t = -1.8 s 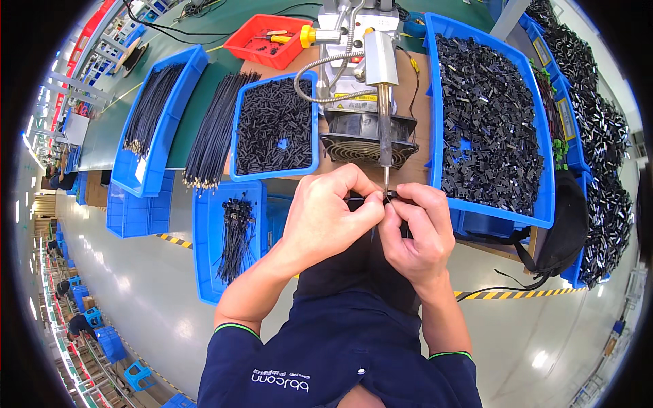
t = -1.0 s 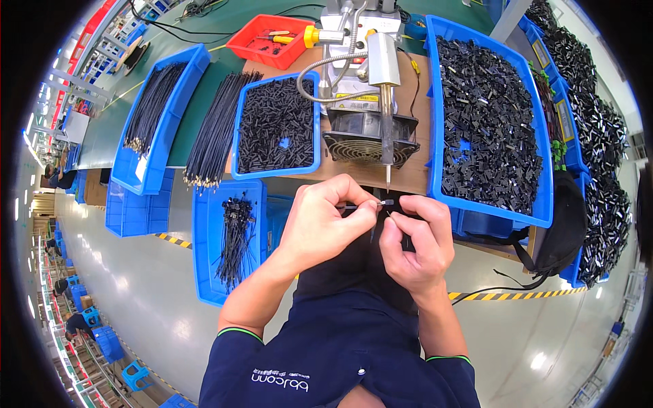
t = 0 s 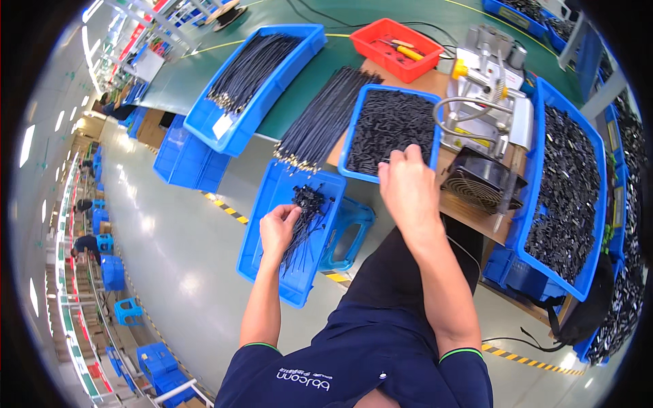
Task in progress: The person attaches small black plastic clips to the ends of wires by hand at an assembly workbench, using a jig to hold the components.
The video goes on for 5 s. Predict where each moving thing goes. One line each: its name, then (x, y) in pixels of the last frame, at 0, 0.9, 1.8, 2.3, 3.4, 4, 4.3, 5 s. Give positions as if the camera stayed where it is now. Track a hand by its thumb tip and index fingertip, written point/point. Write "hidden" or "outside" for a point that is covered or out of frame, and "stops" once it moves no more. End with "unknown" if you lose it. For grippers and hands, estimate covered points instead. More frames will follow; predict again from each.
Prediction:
thin black wire: hidden hidden (395, 220) (425, 275) (449, 283) (448, 281) (449, 275) (424, 270)
small black sleeve: hidden hidden hidden (460, 275) (479, 283) (478, 282) (478, 278) (450, 274)
left hand: (295, 210)/(290, 208) (321, 95)/(317, 94) (377, 230)/(385, 220) (443, 279)/(446, 272) (466, 288)/(461, 287) (468, 289)/(465, 284) (470, 283)/(468, 279) (440, 275)/(442, 269)
right hand: (381, 165)/(393, 166) (368, 189)/(374, 184) (434, 251)/(433, 237) (463, 278)/(464, 269) (489, 285)/(490, 273) (486, 290)/(489, 279) (506, 283)/(507, 282) (550, 209)/(548, 203)

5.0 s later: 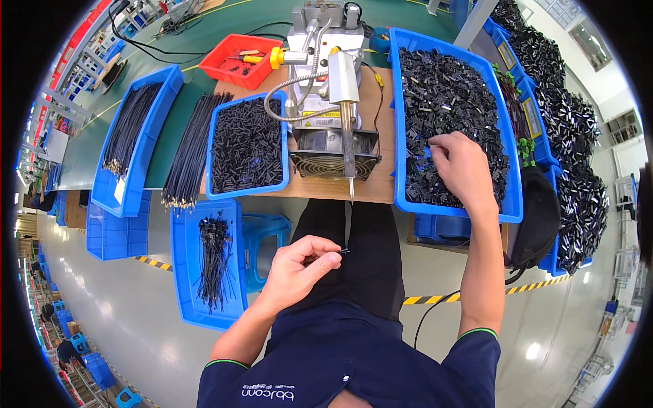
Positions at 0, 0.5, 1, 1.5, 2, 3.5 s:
thin black wire: (313, 258) (309, 248) (322, 248) (324, 249) (322, 248) (325, 234)
small black sleeve: (342, 252) (340, 239) hidden hidden hidden hidden
small black connector clip: hidden (427, 145) (379, 239) (367, 244) (364, 243) (360, 228)
left hand: (331, 257)/(333, 250) (330, 246)/(331, 242) (344, 247)/(342, 248) (348, 248)/(343, 248) (342, 248)/(339, 249) (340, 234)/(335, 233)
right hand: (436, 148)/(433, 142) (433, 146)/(436, 143) (378, 246)/(374, 231) (366, 251)/(364, 237) (364, 250)/(361, 237) (362, 238)/(366, 237)

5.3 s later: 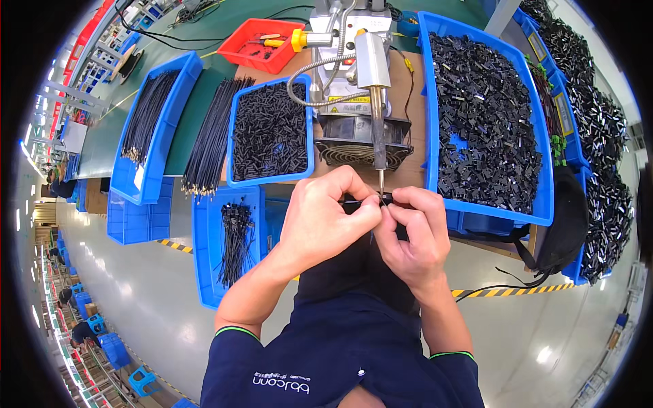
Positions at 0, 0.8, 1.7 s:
thin black wire: (351, 202) (349, 212) (265, 237)
small black connector clip: (386, 198) (385, 207) (295, 219)
left hand: (363, 202)/(357, 202) (362, 211)/(356, 212) (280, 237)/(280, 238)
right hand: (385, 209)/(392, 209) (383, 220)/(391, 220) (320, 220)/(319, 205)

